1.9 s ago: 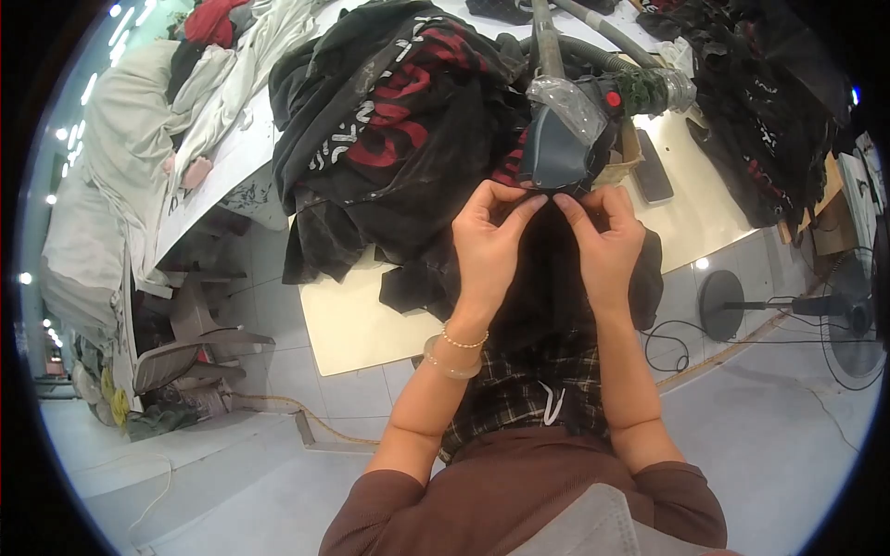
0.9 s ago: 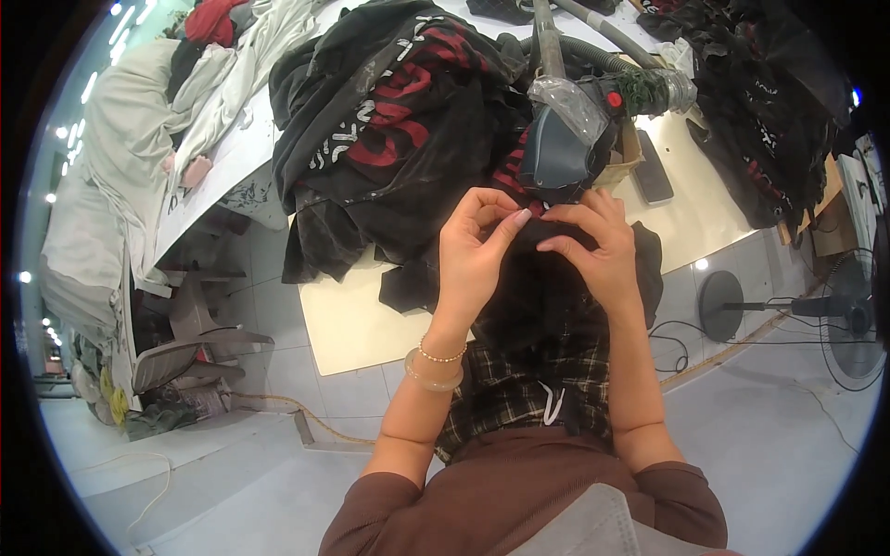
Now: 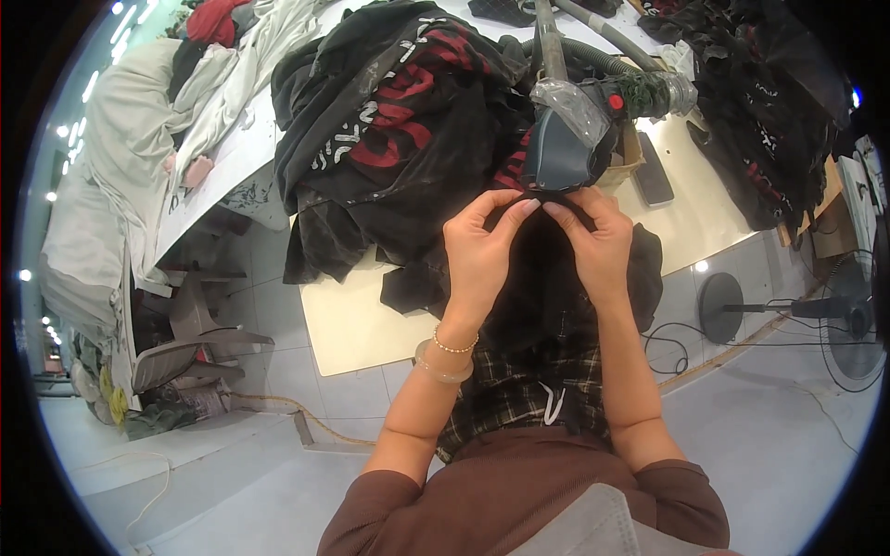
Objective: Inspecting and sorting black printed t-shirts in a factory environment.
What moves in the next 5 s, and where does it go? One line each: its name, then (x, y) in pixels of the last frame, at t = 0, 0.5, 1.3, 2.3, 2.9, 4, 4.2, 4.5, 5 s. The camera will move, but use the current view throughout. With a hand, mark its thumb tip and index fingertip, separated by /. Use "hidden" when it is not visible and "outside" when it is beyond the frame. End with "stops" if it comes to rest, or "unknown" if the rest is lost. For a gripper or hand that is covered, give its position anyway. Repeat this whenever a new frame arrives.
black printed t-shirt with grid pattern: (540, 278) (544, 281) (549, 286) (544, 281) (547, 276) (546, 278) (548, 284) (518, 284) (484, 361)
left hand: (531, 204)/(527, 199) (538, 211)/(530, 204) (504, 233)/(494, 231) (513, 204)/(492, 206) (512, 203)/(486, 213) (512, 204)/(488, 213) (524, 221)/(514, 228) (390, 268)/(419, 243) (287, 272)/(311, 286)
right hand: (548, 207)/(557, 198) (557, 215)/(564, 208) (591, 233)/(596, 227) (568, 219)/(584, 220) (562, 205)/(582, 212) (570, 207)/(582, 205) (567, 219)/(578, 219) (540, 317)/(537, 240) (608, 387)/(569, 330)

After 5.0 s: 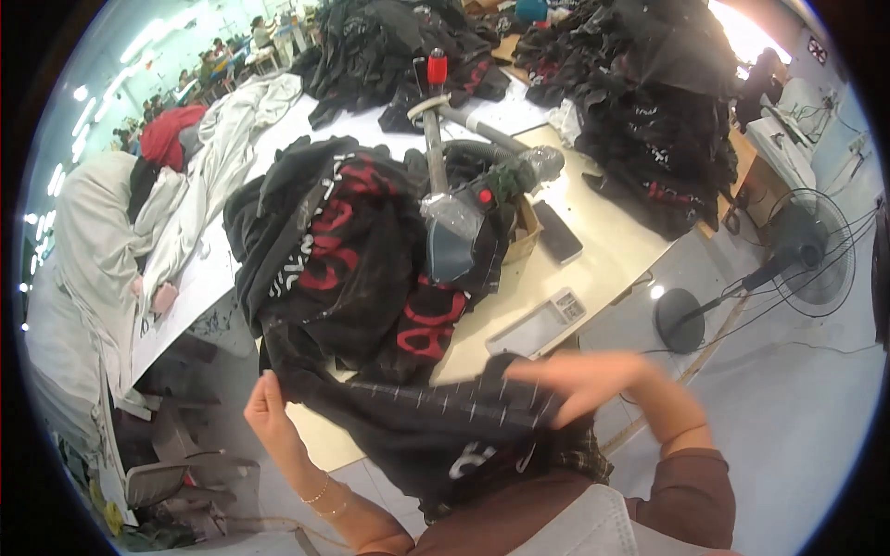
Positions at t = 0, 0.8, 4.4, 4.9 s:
black t-shirt with red and white lettering: (338, 250) (338, 250) (355, 296) (387, 331)
left hand: (264, 377)/(286, 388) (321, 332)/(316, 326) unknown
right hand: (553, 418)/(503, 382) (536, 383)/(519, 382) unknown

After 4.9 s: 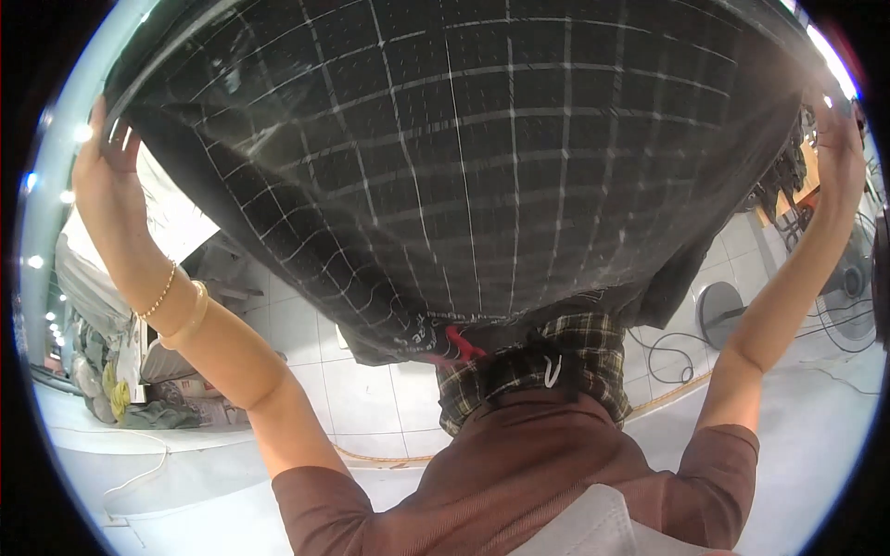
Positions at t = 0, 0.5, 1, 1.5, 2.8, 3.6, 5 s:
black t-shirt with red and white lettering: (466, 174) (545, 358) (518, 329) (515, 291) (487, 300) (511, 268) (496, 269)
left hand: (92, 128)/(105, 100) (229, 403)/(234, 379) (424, 296)/(416, 282) (375, 264)/(373, 248) (544, 316)/(540, 301) (519, 201)/(517, 199) (513, 185)/(506, 182)

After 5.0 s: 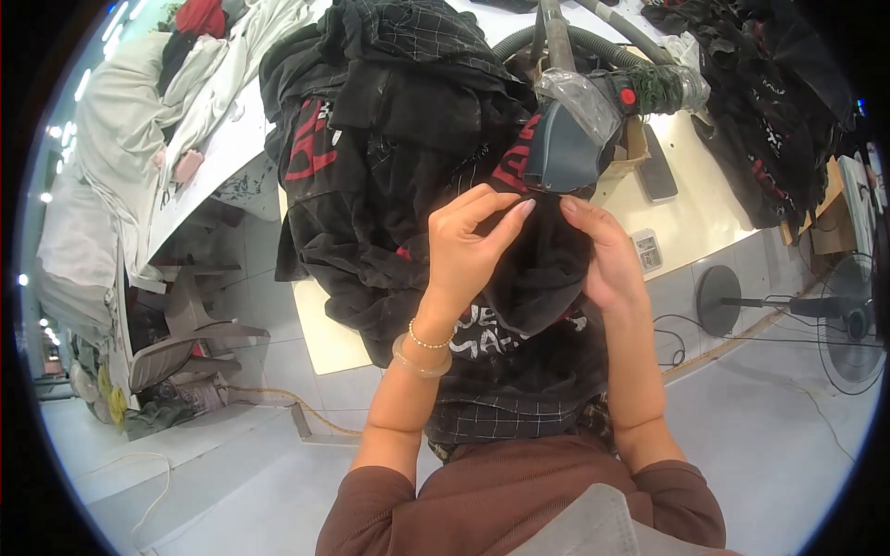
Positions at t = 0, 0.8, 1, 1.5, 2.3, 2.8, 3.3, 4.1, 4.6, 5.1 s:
left hand: (523, 207)/(513, 201) (526, 202)/(517, 210) (528, 203)/(520, 213) (528, 199)/(522, 211) (530, 214)/(518, 206) (521, 202)/(510, 198) (526, 202)/(517, 199) (529, 214)/(515, 205) (531, 215)/(513, 203) (523, 230)/(516, 218)
right hand: (568, 204)/(548, 198) (567, 204)/(545, 197) (566, 205)/(547, 201) (568, 205)/(547, 201) (564, 220)/(561, 214) (554, 201)/(543, 199) (562, 202)/(552, 196) (555, 209)/(571, 215) (554, 214)/(569, 211) (566, 227)/(584, 221)

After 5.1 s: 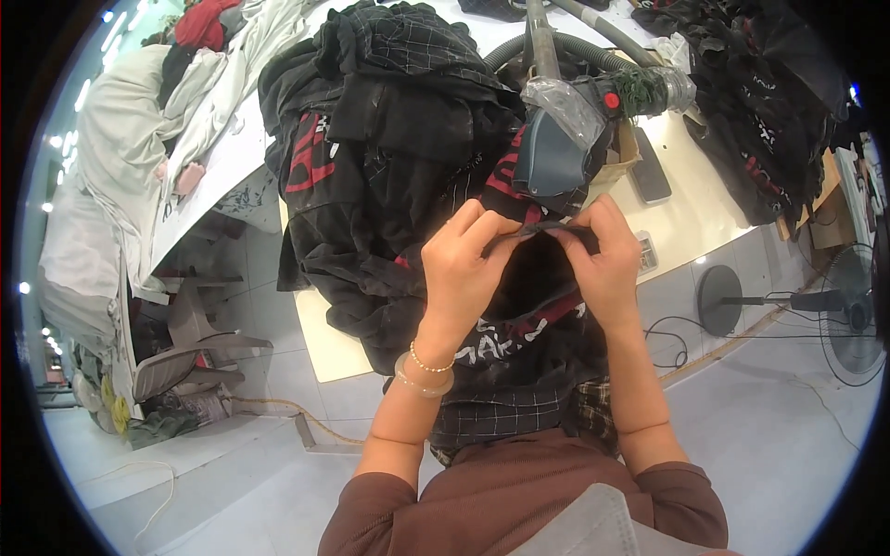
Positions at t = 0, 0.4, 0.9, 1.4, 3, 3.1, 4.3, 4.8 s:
left hand: (516, 236)/(508, 225) (503, 215)/(494, 217) (508, 212)/(500, 217) (507, 221)/(501, 225) (523, 275)/(526, 267) (525, 277)/(528, 263) (518, 277)/(504, 283) (521, 285)/(511, 288)
right hand: (558, 231)/(575, 226) (551, 213)/(572, 221) (550, 213)/(575, 223) (558, 219)/(579, 231) (703, 232)/(701, 236) (694, 229)/(694, 233) (553, 251)/(557, 244) (544, 259)/(552, 258)

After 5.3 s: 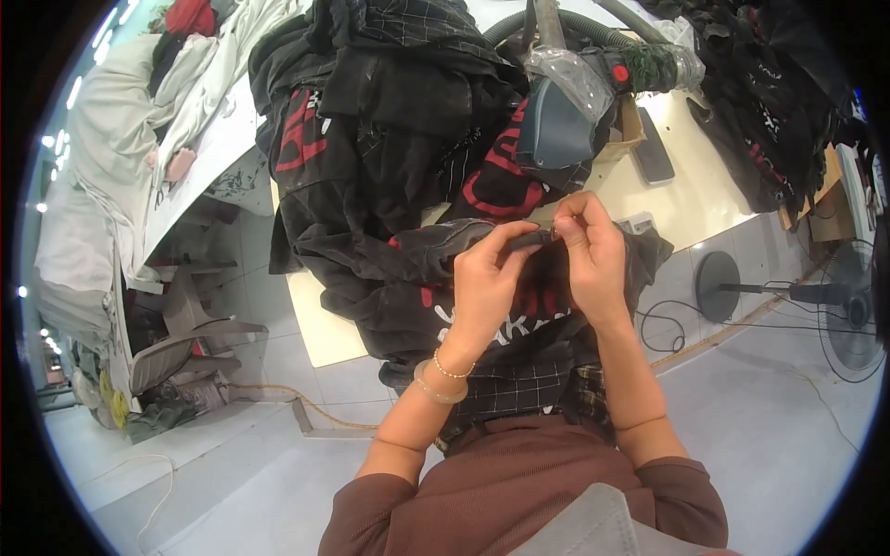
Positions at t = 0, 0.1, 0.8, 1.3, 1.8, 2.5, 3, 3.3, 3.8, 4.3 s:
left hand: (529, 251)/(529, 227) (527, 238)/(525, 219) (525, 186)/(514, 185) (495, 241)/(470, 196) (464, 292)/(449, 236) (497, 300)/(514, 228) (506, 304)/(518, 231) (500, 230)/(501, 223) (513, 208)/(518, 209) (526, 241)/(528, 224)
right hand: (555, 215)/(559, 221) (561, 211)/(566, 211) (552, 209)/(567, 200) (617, 211)/(630, 200) (633, 258)/(634, 269) (517, 274)/(541, 244) (549, 254)/(564, 229) (569, 247)/(572, 217) (554, 246)/(551, 215) (569, 205)/(575, 200)

